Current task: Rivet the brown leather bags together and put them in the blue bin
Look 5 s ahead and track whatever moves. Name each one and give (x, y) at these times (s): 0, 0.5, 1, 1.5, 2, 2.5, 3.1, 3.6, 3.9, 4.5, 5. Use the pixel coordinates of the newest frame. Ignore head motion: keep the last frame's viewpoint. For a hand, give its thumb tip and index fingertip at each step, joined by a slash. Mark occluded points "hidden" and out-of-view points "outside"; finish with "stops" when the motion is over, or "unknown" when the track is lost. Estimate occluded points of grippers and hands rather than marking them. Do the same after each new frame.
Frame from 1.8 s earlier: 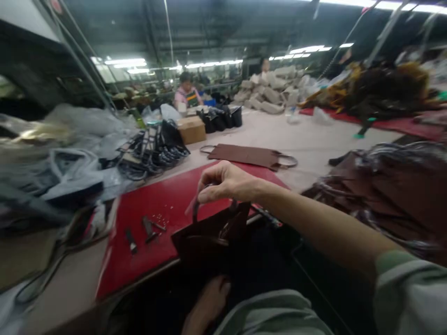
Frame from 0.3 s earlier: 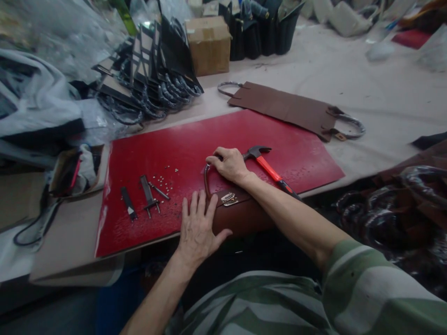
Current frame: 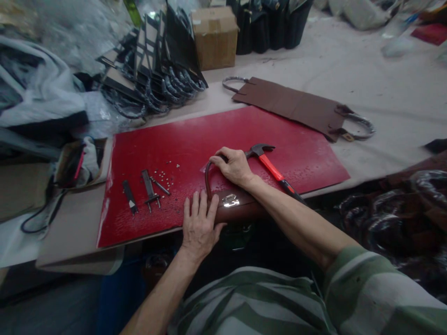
two-prong metal hole punch: (149, 188) (149, 188) (149, 188) (149, 188) (145, 183) (137, 194) (138, 208) (136, 226) (163, 235) (176, 242) (179, 238)
left hand: (222, 219)/(215, 195) (224, 218)/(216, 196) (224, 218)/(211, 194) (155, 189)/(150, 189) (152, 187)/(144, 197) (149, 194)/(147, 193) (161, 205)/(163, 201) (162, 217)/(163, 213) (185, 225)/(185, 219) (194, 228)/(194, 222) (195, 225)/(196, 220)
right hand: (211, 156)/(214, 159) (213, 171)/(211, 151) (222, 215)/(215, 189) (220, 214)/(213, 188) (220, 215)/(212, 188) (218, 220)/(213, 187) (214, 223)/(211, 191) (213, 220)/(209, 192) stops

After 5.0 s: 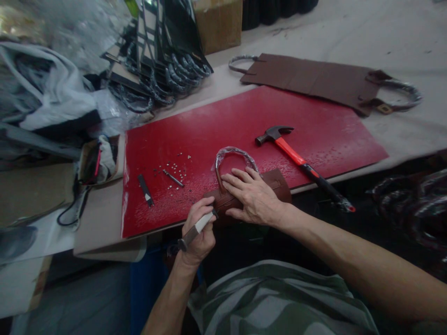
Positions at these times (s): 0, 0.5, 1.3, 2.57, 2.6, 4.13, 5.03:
brown leather handbag with metal clasp: (246, 196) (246, 198) (249, 200) (247, 202) (247, 202) (246, 206) (246, 206)
two-prong metal hole punch: (198, 228) (195, 230) (202, 213) (206, 200) (206, 200) (212, 194) (213, 193)
claw hammer with orange and black handle: (302, 164) (302, 164) (302, 164) (302, 164) (302, 164) hidden (269, 184)
left hand: (212, 215)/(213, 211) (211, 216)/(211, 210) (213, 207)/(217, 202) (212, 201)/(216, 196) stops
right hand: (228, 212)/(223, 185) (228, 214)/(223, 183) (228, 213)/(221, 182) (208, 169)/(203, 149) (207, 169)/(203, 149) unknown

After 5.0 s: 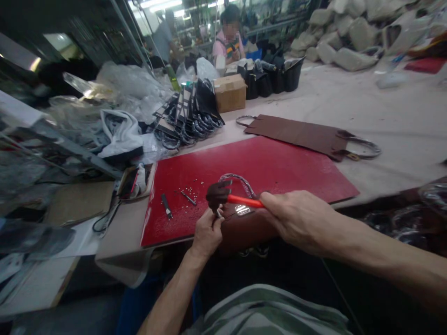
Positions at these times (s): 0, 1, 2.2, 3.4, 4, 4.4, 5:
two-prong metal hole punch: (218, 211) (188, 214) (220, 182) (240, 202) (247, 208) (245, 209) (242, 205)
claw hammer with orange and black handle: (257, 204) (300, 201) stops
left hand: (219, 218)/(223, 215) (209, 212)/(208, 209) (230, 186)/(229, 183) (252, 205)/(254, 200) (258, 209)/(260, 202) (259, 211)/(260, 204) (255, 207)/(256, 200)
right hand: (262, 211)/(266, 214) (259, 227)/(256, 198) (266, 221)/(263, 200) (263, 226)/(260, 200) (262, 222)/(261, 205) stops

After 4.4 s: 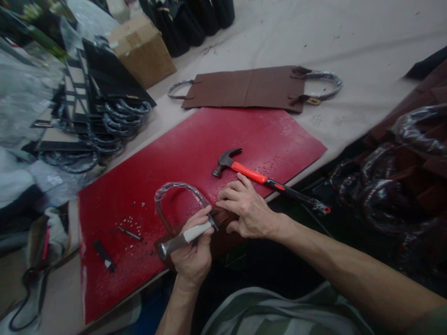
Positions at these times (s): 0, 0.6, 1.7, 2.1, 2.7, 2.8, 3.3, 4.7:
two-prong metal hole punch: (187, 237) (182, 234) (173, 196) (180, 231) (198, 246) (200, 246) (203, 244) (202, 228)
left hand: (210, 227)/(207, 219) (204, 223)/(201, 215) (193, 194)/(190, 194) (200, 222)/(198, 215) (214, 231)/(212, 225) (215, 232)/(213, 226) (217, 229)/(216, 223) (215, 221)/(217, 215)

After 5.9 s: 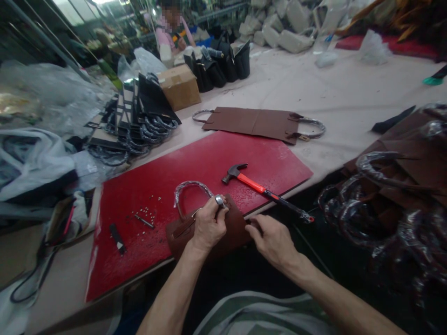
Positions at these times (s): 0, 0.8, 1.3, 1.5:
claw hammer with orange and black handle: (264, 192) (262, 175) hidden (276, 204)
right hand: (251, 223)/(251, 223) (260, 183)/(269, 199) (338, 183)/(324, 198) (274, 211)/(291, 222)

